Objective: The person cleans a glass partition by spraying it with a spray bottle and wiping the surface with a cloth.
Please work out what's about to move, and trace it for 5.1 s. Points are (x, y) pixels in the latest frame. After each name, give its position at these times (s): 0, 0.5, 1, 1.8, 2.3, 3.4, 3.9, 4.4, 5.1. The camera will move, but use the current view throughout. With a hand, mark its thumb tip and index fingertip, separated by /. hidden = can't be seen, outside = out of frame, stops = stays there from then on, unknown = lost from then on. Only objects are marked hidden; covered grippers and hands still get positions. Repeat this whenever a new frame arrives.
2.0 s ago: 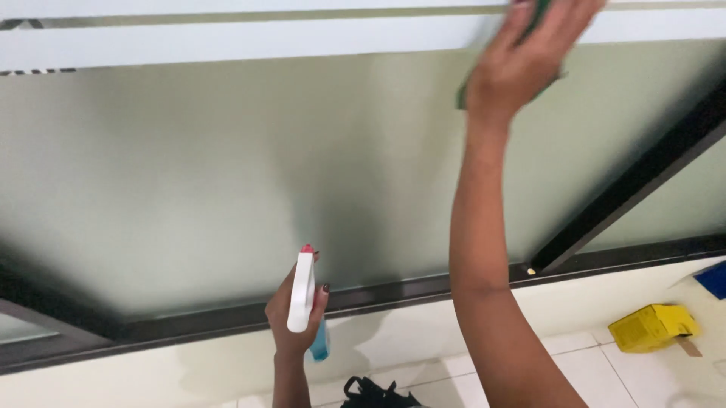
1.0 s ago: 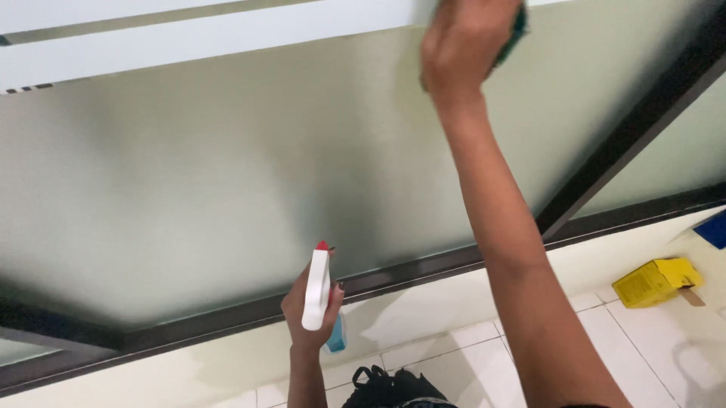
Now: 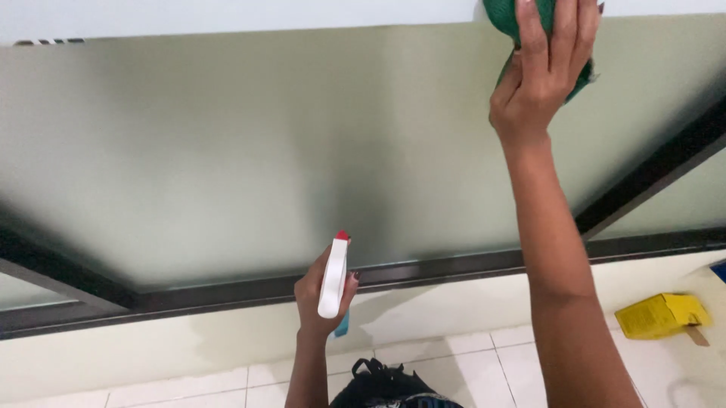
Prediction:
white-headed spray bottle with red nozzle: (334, 283) (341, 275) (332, 274) (341, 274) (336, 272) (319, 272) (313, 267) (304, 272) (352, 272)
green cleaning cloth: (535, 28) (499, 109) (448, 184) (407, 225) (399, 193) (555, 12) (460, 158) (413, 217) (390, 231)
left hand: (354, 273)/(340, 240) (360, 266)/(346, 235) (351, 267)/(338, 235) (361, 267)/(350, 232) (355, 266)/(342, 232) (339, 268)/(333, 235) (332, 262)/(320, 232) (328, 258)/(312, 232) (370, 264)/(360, 235)
right hand: (483, 59)/(469, 33) (472, 135)/(463, 130) (433, 199)/(422, 198) (403, 235)/(390, 232) (404, 203)/(390, 200) (492, 41)/outside (442, 180)/(443, 167) (401, 228)/(396, 225) (385, 243)/(371, 237)

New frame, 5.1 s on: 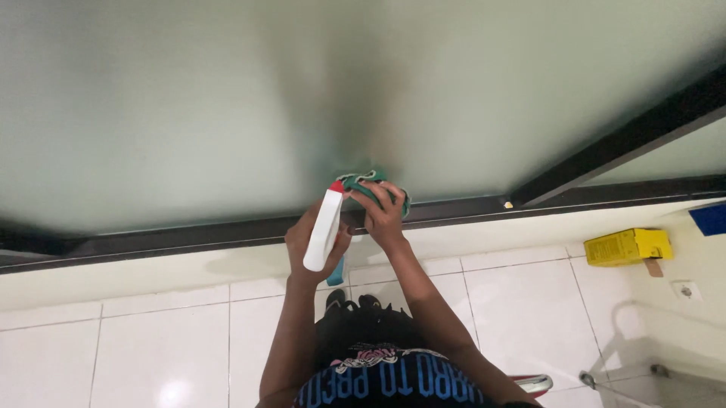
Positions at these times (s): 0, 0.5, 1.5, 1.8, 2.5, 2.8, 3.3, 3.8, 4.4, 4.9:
white-headed spray bottle with red nozzle: (324, 235) (318, 216) (298, 214) (293, 209) (318, 184) (320, 178) (312, 178) (321, 183) (333, 185) (330, 177)
green cleaning cloth: (374, 188) (373, 187) (358, 186) (495, 50) outside outside (407, 74) (379, 28) (368, 86) (363, 114)
left hand: (346, 226)/(336, 195) (340, 215)/(331, 180) (320, 212)/(316, 178) (318, 206)/(313, 171) (343, 174)/(335, 136) (347, 169)/(334, 130) (336, 176)/(330, 133) (348, 180)/(341, 136) (358, 183)/(353, 144) (356, 175)/(347, 132)
right hand: (368, 201)/(352, 194) (374, 206)/(363, 193) (358, 200)/(350, 185) (459, 84)/(473, 52) (450, 34)/outside (498, 33)/outside (402, 95)/(381, 81) (386, 66)/(371, 41) (356, 113)/(345, 92) (355, 136)/(340, 121)

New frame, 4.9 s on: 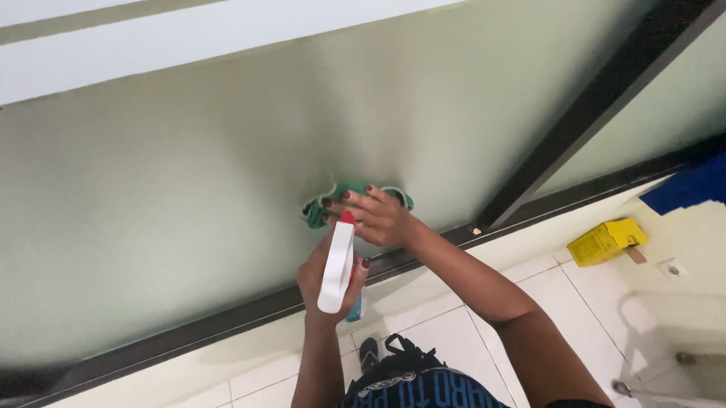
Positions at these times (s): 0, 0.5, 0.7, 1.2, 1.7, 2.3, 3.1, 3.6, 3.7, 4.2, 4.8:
white-headed spray bottle with red nozzle: (338, 270) (287, 247) (274, 181) (288, 141) (273, 195) (276, 193) (292, 233) (278, 250) (282, 246) (287, 242) (284, 240)
green cleaning cloth: (352, 201) (339, 116) (371, 144) outside outside outside outside outside outside (351, 28) (305, 128)
left hand: (361, 260)/(344, 225) (318, 225)/(295, 192) (311, 164)/(296, 132) (327, 128)/(318, 89) (305, 186)/(289, 145) (299, 182)/(280, 145) (313, 221)/(296, 189) (300, 237)/(279, 206) (303, 234)/(281, 203) (306, 232)/(290, 199) (309, 233)/(293, 200)
right hand: (349, 221)/(332, 211) (355, 133)/(334, 120) (372, 155)/(352, 152) (411, 28)/outside outside outside outside outside (393, 5)/outside (353, 72)/(344, 47) (310, 131)/(286, 131)

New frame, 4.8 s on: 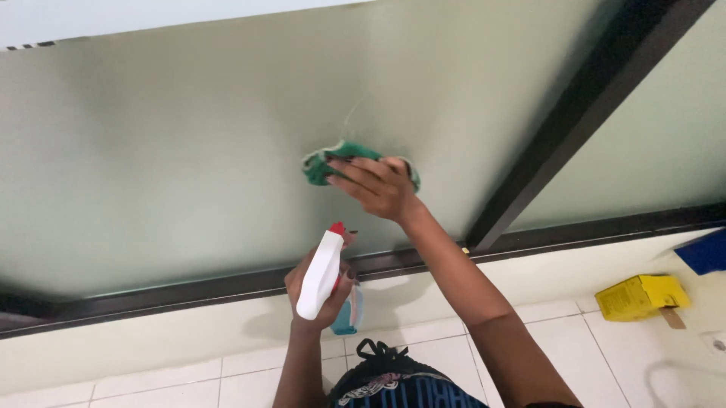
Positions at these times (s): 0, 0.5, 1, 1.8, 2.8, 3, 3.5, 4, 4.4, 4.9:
white-headed spray bottle with red nozzle: (322, 279) (360, 236) (363, 195) (323, 262) (299, 270) (287, 270) (279, 278) (286, 277) (293, 271) (296, 270)
green cleaning cloth: (355, 165) (395, 177) (411, 188) (449, 15) (361, 154) (350, 171) (383, 184) (367, 170) (461, 61) (446, 21)
left hand: (347, 273)/(336, 241) (384, 237)/(383, 204) (398, 191)/(399, 159) (352, 259)/(348, 221) (326, 259)/(310, 225) (320, 255)/(301, 224) (308, 258)/(289, 229) (306, 261)/(291, 231) (319, 258)/(304, 228) (319, 258)/(304, 225)
right hand: (359, 168)/(337, 167) (385, 190)/(384, 178) (407, 197)/(410, 185) (435, 35)/outside unknown

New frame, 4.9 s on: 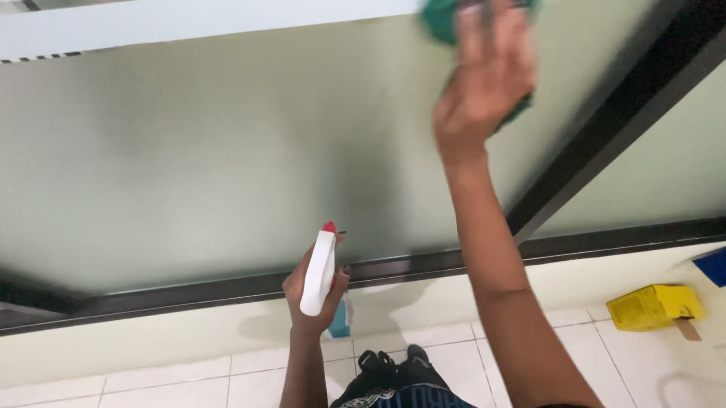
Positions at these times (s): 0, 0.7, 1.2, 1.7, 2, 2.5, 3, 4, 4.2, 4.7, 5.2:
white-headed spray bottle with red nozzle: (320, 278) (309, 280) (319, 276) (339, 278) (329, 287) (331, 303) (368, 270) (315, 292) (317, 296) (313, 296) (320, 290)
green cleaning cloth: (476, 34) (353, 183) (363, 191) (372, 186) (434, 197) (411, 234) (414, 239) (421, 173) (400, 248) (391, 245) (374, 222)
left hand: (342, 266)/(329, 234) (331, 267)/(315, 235) (337, 264)/(319, 234) (356, 267)/(341, 236) (351, 276)/(339, 243) (351, 287)/(339, 254) (386, 267)/(380, 236) (332, 277)/(318, 251) (339, 281)/(324, 257) (335, 279)/(317, 254) (341, 279)/(324, 254)
right hand: (462, 72)/(461, 38) (342, 190)/(325, 187) (365, 196)/(351, 195) (383, 201)/(376, 189) (428, 208)/(416, 203) (408, 237)/(397, 233) (418, 248)/(408, 240) (418, 197)/(413, 186) (397, 254)/(379, 253) (391, 253)/(372, 248) (375, 231)/(353, 228)

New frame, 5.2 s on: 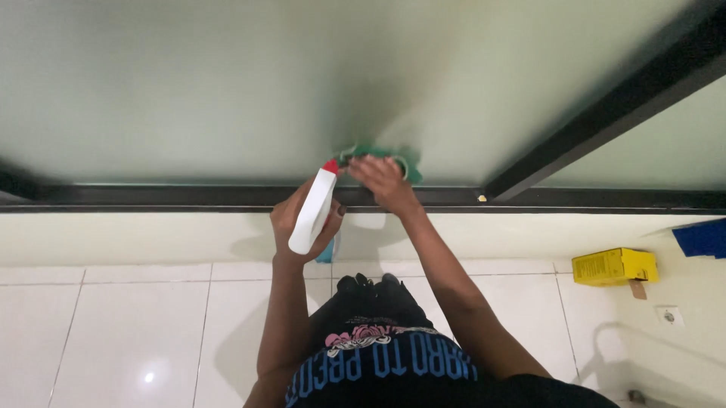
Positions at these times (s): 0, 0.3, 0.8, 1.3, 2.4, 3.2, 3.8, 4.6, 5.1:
white-headed spray bottle with red nozzle: (313, 213) (316, 214) (306, 209) (315, 210) (322, 211) (336, 202) (342, 205) (303, 212) (314, 209)
green cleaning cloth: (377, 162) (496, 64) (488, 102) (437, 134) (473, 143) (535, 94) (606, 79) (384, 181) (370, 154)
left hand: (337, 206)/(323, 176) (339, 206)/(330, 173) (331, 204)/(324, 171) (339, 206)/(337, 175) (347, 203)/(345, 170) (359, 200)/(362, 168) (365, 202)/(370, 168) (331, 209)/(326, 172) (338, 203)/(333, 166)
right hand: (376, 172)/(354, 163) (473, 99)/(475, 72) (472, 125)/(469, 105) (435, 153)/(426, 135) (468, 159)/(466, 145) (510, 119)/(534, 99) (558, 102)/(598, 74) (372, 188)/(357, 179) (371, 161)/(352, 150)

